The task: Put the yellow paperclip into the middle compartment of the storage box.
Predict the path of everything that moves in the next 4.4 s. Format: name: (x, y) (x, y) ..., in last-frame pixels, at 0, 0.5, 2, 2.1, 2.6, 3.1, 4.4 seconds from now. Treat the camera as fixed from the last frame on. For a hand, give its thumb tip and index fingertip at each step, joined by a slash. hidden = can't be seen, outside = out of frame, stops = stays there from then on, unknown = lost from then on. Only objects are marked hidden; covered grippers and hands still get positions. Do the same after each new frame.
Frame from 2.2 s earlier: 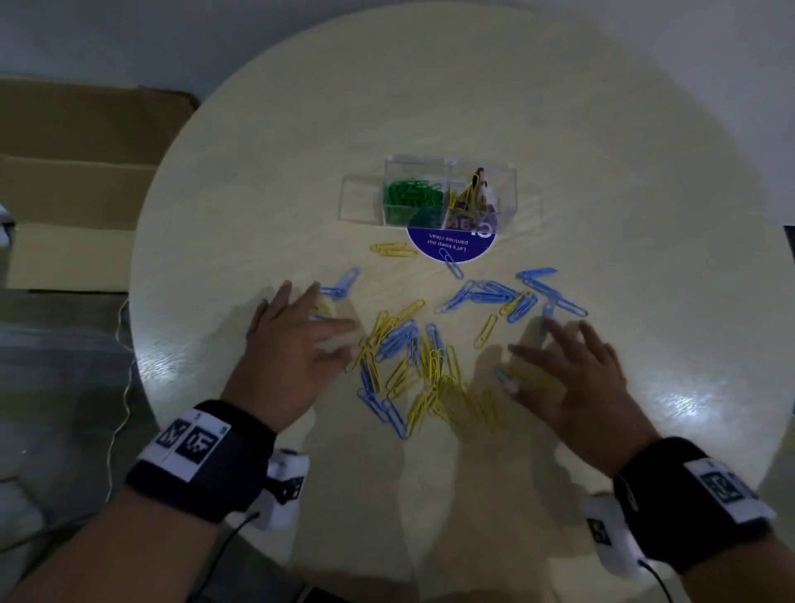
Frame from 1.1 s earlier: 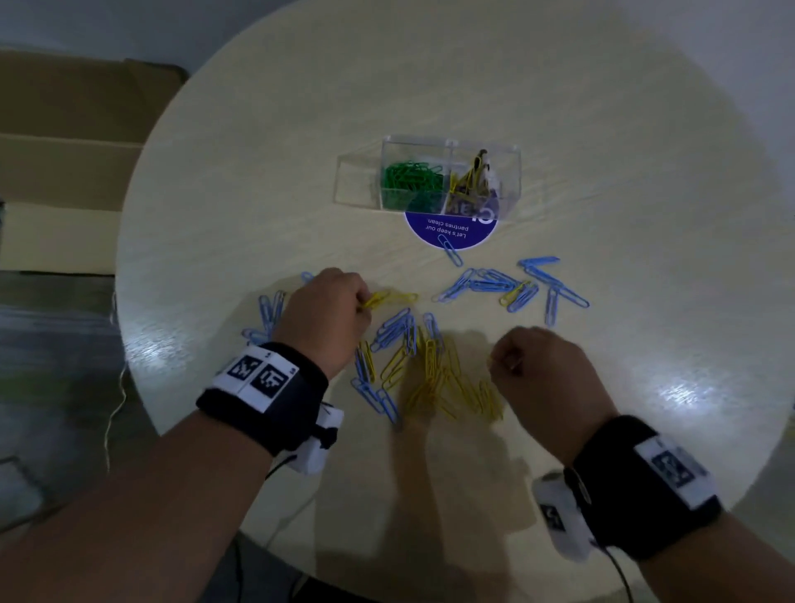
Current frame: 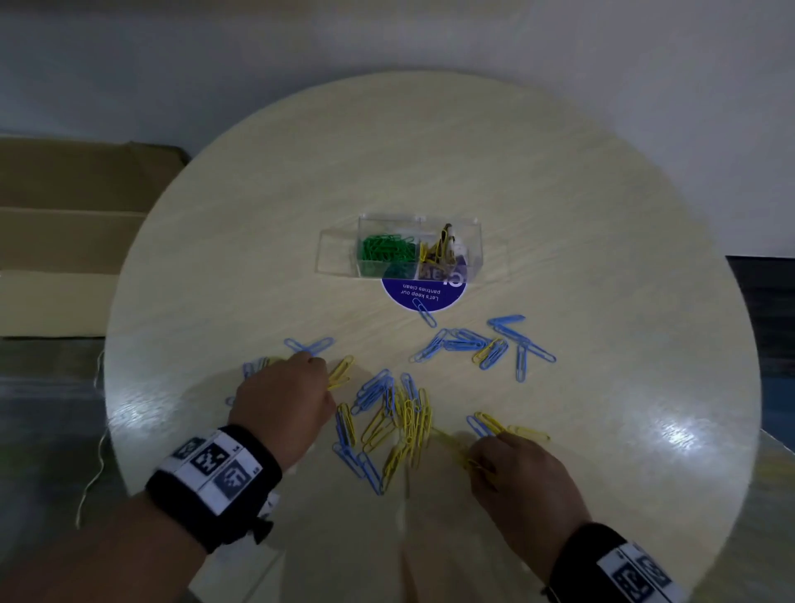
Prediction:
bunch of yellow paperclips: (339, 372) (420, 239) hidden hidden hidden hidden hidden
left hand: (324, 408)/(312, 401) (417, 250)/(409, 253) (341, 452)/(353, 435) (334, 450)/(345, 435) (364, 455)/(379, 425) (334, 396)/(361, 370) (362, 438)/(359, 433)
right hand: (476, 488)/(478, 478) (518, 364)/(524, 360) (479, 332)/(468, 321) (492, 403)/(481, 390) (411, 444)/(396, 394) (442, 461)/(422, 428) (461, 423)/(451, 412)

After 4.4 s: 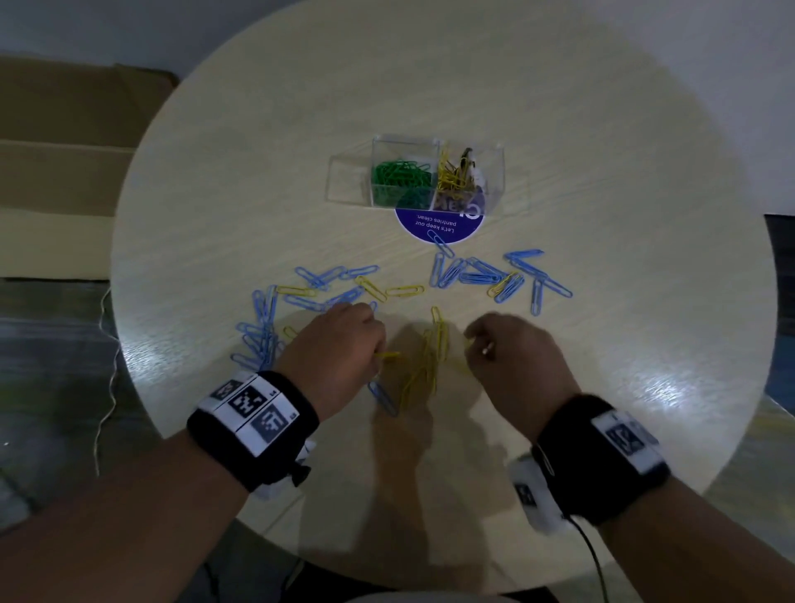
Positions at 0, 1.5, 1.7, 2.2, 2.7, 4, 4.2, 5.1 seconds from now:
left hand: (376, 365)/(373, 360) (398, 143)/(401, 145) (365, 173)/(367, 169) (395, 454)/(416, 402) (367, 383)/(374, 364) (351, 374)/(348, 371) (357, 375)/(350, 367) (450, 150)/(439, 142)
right hand: (476, 352)/(466, 342) (490, 169)/(497, 159) (452, 148)/(466, 158) (484, 436)/(483, 372) (545, 389)/(530, 362) (454, 376)/(440, 374) (447, 372)/(443, 370) (515, 214)/(530, 207)

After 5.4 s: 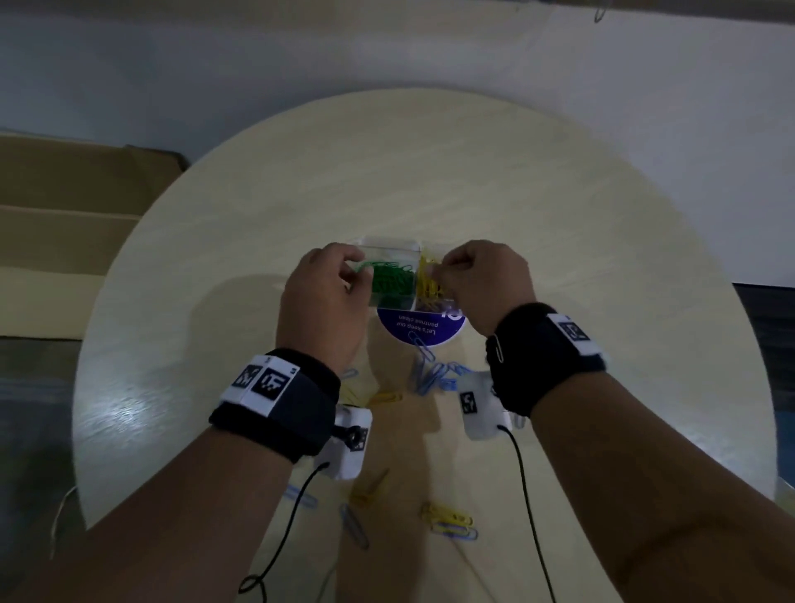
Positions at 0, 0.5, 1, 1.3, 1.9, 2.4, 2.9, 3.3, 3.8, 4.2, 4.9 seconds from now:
left hand: (364, 265)/(362, 257) (348, 310)/(358, 290) (347, 290)/(348, 267) (359, 274)/(358, 254) (356, 278)/(358, 251) (354, 277)/(357, 249) (355, 276)/(356, 248) (356, 277)/(351, 241) (352, 279)/(353, 248) (351, 280)/(353, 247) (357, 280)/(347, 240)
right hand: (432, 264)/(442, 269) (426, 305)/(444, 301) (463, 262)/(480, 275) (453, 262)/(482, 290) (448, 248)/(474, 277) (441, 259)/(468, 278) (438, 261)/(461, 280) (452, 243)/(479, 277) (435, 254)/(466, 281) (437, 255)/(462, 281) (448, 236)/(472, 252)

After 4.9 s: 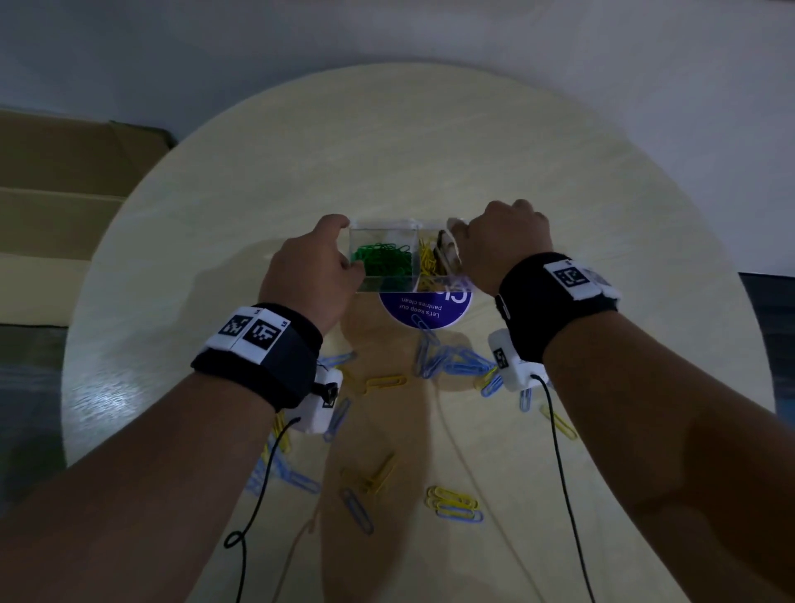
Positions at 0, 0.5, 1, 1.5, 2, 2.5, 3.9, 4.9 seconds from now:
yellow paperclip: hidden (268, 381) (268, 381) (265, 380) (257, 438) (274, 447) (316, 382) hidden
yellow paperclip: (349, 378) (349, 378) (349, 378) (349, 378) (349, 378) (345, 376) (450, 388) hidden
left hand: (361, 260)/(350, 218) (305, 442)/(308, 434) (259, 474)/(278, 455) (246, 387)/(248, 386) (236, 445)/(249, 434) (257, 465)/(266, 452) (319, 401)/(308, 401) (400, 216)/(411, 198)
right hand: (455, 216)/(478, 233) (469, 530)/(462, 508) (436, 421)/(429, 408) (402, 385)/(389, 387) (370, 421)/(357, 417) (353, 382)/(355, 374) (459, 405)/(467, 403) (451, 241)/(451, 251)

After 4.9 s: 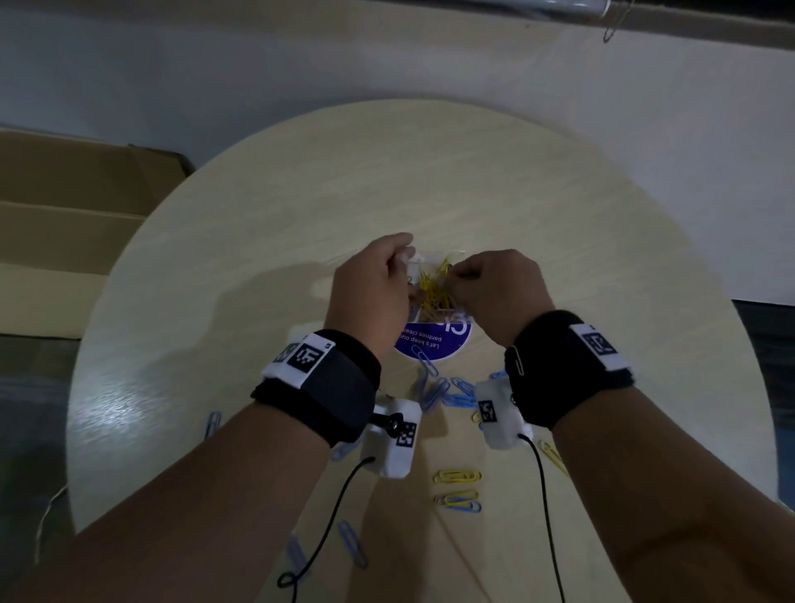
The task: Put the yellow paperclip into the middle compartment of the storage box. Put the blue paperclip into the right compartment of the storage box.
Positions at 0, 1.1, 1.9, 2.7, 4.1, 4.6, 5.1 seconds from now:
blue paperclip: (519, 429) (519, 429) (520, 434) (543, 447) (543, 447) hidden hidden
blue paperclip: hidden hidden (353, 444) hidden (337, 439) stops
left hand: (401, 252)/(412, 234) (360, 279)/(356, 270) (340, 521)/(353, 470) (400, 467)/(397, 459) (407, 537)/(425, 516) (402, 478)/(397, 480) (387, 486)/(378, 496)
right hand: (451, 276)/(450, 285) (453, 267)/(476, 295) (449, 552)/(463, 466) (584, 481)/(577, 464) (572, 541)/(521, 493) (518, 444)/(504, 431) (500, 468)/(493, 468)

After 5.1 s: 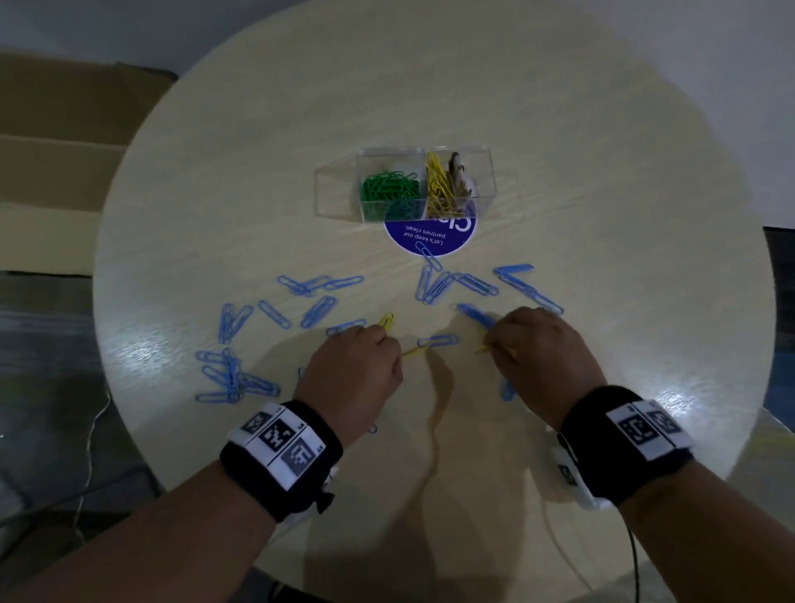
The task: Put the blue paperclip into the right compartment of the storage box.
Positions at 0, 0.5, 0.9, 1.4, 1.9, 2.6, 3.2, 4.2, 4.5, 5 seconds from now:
blue paperclip: (363, 417) (363, 417) (363, 417) (363, 417) (363, 417) (363, 417) (363, 417) (363, 417) (368, 385) hidden
left hand: (393, 364)/(384, 373) (383, 346)/(369, 340) (383, 349)/(370, 341) (374, 372)/(369, 350) (424, 220)/(411, 233) (381, 160)/(383, 166) (265, 336)/(253, 320) (334, 309)/(327, 302) (370, 395)/(346, 394) (348, 292)/(338, 285)
right hand: (499, 348)/(493, 349) (492, 314)/(490, 308) (510, 291)/(510, 293) (497, 348)/(495, 335) (522, 303)/(519, 298) (459, 167)/(452, 165) (504, 309)/(509, 282) (492, 319)/(488, 283) (490, 346)/(482, 335) (433, 270)/(433, 258)

